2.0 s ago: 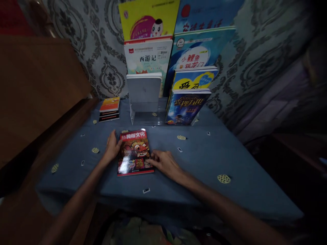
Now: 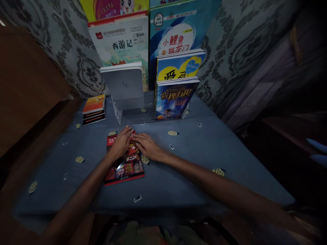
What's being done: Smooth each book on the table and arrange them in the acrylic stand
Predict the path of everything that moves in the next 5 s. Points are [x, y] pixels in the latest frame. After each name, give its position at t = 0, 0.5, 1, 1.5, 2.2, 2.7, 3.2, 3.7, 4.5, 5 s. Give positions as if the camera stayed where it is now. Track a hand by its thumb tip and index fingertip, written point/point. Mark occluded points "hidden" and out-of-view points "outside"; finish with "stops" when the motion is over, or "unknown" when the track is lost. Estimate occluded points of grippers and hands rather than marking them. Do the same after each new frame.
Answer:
left hand: [130, 136]/[135, 131] [130, 136]/[134, 132] [131, 144]/[138, 140] [134, 163]/[145, 159] [130, 175]/[144, 169] [107, 143]/[114, 138] [100, 167]/[110, 160] [101, 194]/[113, 184] [140, 180]/[145, 164] [119, 146]/[118, 136]
right hand: [136, 144]/[129, 140] [138, 134]/[130, 129] [138, 134]/[130, 130] [137, 135]/[130, 130] [137, 135]/[130, 131] [134, 137]/[130, 132] [132, 140]/[130, 133] [131, 140]/[130, 133] [133, 140]/[130, 133] [134, 139]/[129, 135]

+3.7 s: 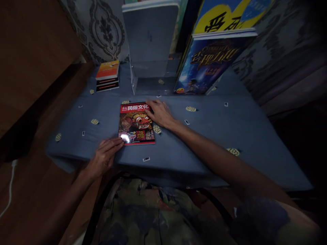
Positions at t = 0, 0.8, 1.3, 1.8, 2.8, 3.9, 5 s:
left hand: [115, 150]/[127, 143] [151, 145]/[158, 132] [132, 115]/[131, 105] [127, 114]/[128, 106] [127, 114]/[126, 106] [121, 104]/[123, 105] [127, 141]/[132, 130]
right hand: [145, 110]/[144, 103] [147, 110]/[144, 103] [148, 109]/[143, 105] [131, 119]/[128, 109] [141, 123]/[144, 110] [143, 117]/[145, 103] [146, 128]/[135, 126]

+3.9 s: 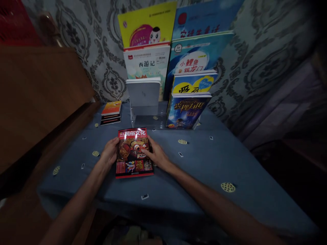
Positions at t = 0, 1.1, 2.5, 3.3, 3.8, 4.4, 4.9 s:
left hand: [122, 137]/[123, 138] [125, 174]/[131, 162] [125, 175]/[131, 161] [125, 167]/[128, 151] [120, 170]/[126, 159] [131, 195]/[138, 177] [144, 180]/[149, 170]
right hand: [141, 150]/[142, 137] [143, 160]/[134, 158] [146, 165]/[138, 155] [145, 183]/[136, 176] [144, 183]/[136, 173] [146, 183]/[141, 157] [147, 183]/[144, 155]

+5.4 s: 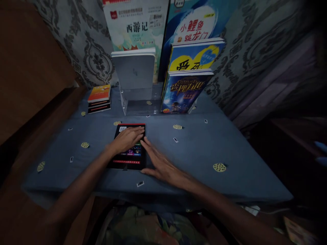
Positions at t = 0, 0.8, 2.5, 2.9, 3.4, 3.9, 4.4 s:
red and black book with a mask cover: [128, 146] [128, 148] [133, 132] [135, 123] [135, 56] [134, 65] [137, 68]
left hand: [142, 135]/[146, 131] [140, 165]/[147, 157] [108, 127]/[125, 131] [111, 109]/[121, 126] [97, 34]/[117, 57] [106, 49]/[121, 62] [118, 64]/[109, 49]
right hand: [142, 171]/[141, 140] [141, 171]/[143, 139] [153, 132]/[146, 126] [155, 116]/[145, 112] [157, 56]/[149, 54] [153, 62]/[149, 67] [154, 69]/[151, 73]

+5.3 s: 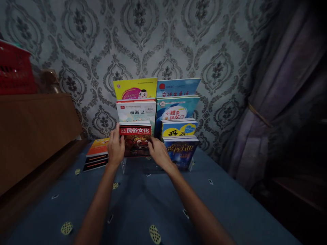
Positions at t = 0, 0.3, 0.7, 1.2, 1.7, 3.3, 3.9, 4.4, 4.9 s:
orange and yellow book: [99, 147] [99, 147] [99, 147] [99, 147] [99, 147] [99, 148] [100, 146] [99, 155] [96, 166]
left hand: [122, 135]/[119, 122] [122, 135]/[119, 121] [121, 135]/[123, 131] [121, 135]/[125, 136] [121, 135]/[125, 137] [99, 152]/[99, 152] [106, 152]/[107, 152] unknown
right hand: [150, 142]/[147, 139] [149, 142]/[146, 140] [149, 142]/[146, 140] [148, 143]/[147, 140] [148, 143]/[147, 140] [149, 138]/[145, 131] [106, 223]/[108, 221] [94, 227]/[96, 217] [96, 215]/[96, 214]

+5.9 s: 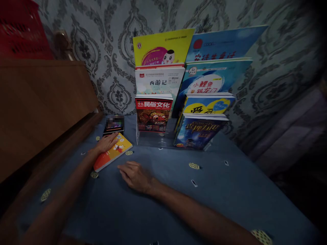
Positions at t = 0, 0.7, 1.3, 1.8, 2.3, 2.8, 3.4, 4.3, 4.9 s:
orange and yellow book: [112, 151] [131, 178] [157, 177] [154, 177] [153, 176] [157, 177] [161, 178] [163, 168] [162, 180]
left hand: [116, 140]/[119, 133] [140, 160]/[142, 151] [174, 167]/[179, 161] [143, 161]/[146, 153] [144, 162]/[146, 152] [160, 175]/[160, 156] [176, 210]/[191, 192] [177, 180]/[182, 172] [148, 172]/[145, 163]
right hand: [119, 172]/[115, 169] [142, 192]/[136, 188] [139, 198]/[129, 190] [139, 196]/[131, 188] [160, 177]/[159, 162] [178, 160]/[169, 153] [182, 158]/[170, 154] [183, 160]/[168, 158] [179, 166]/[175, 169]

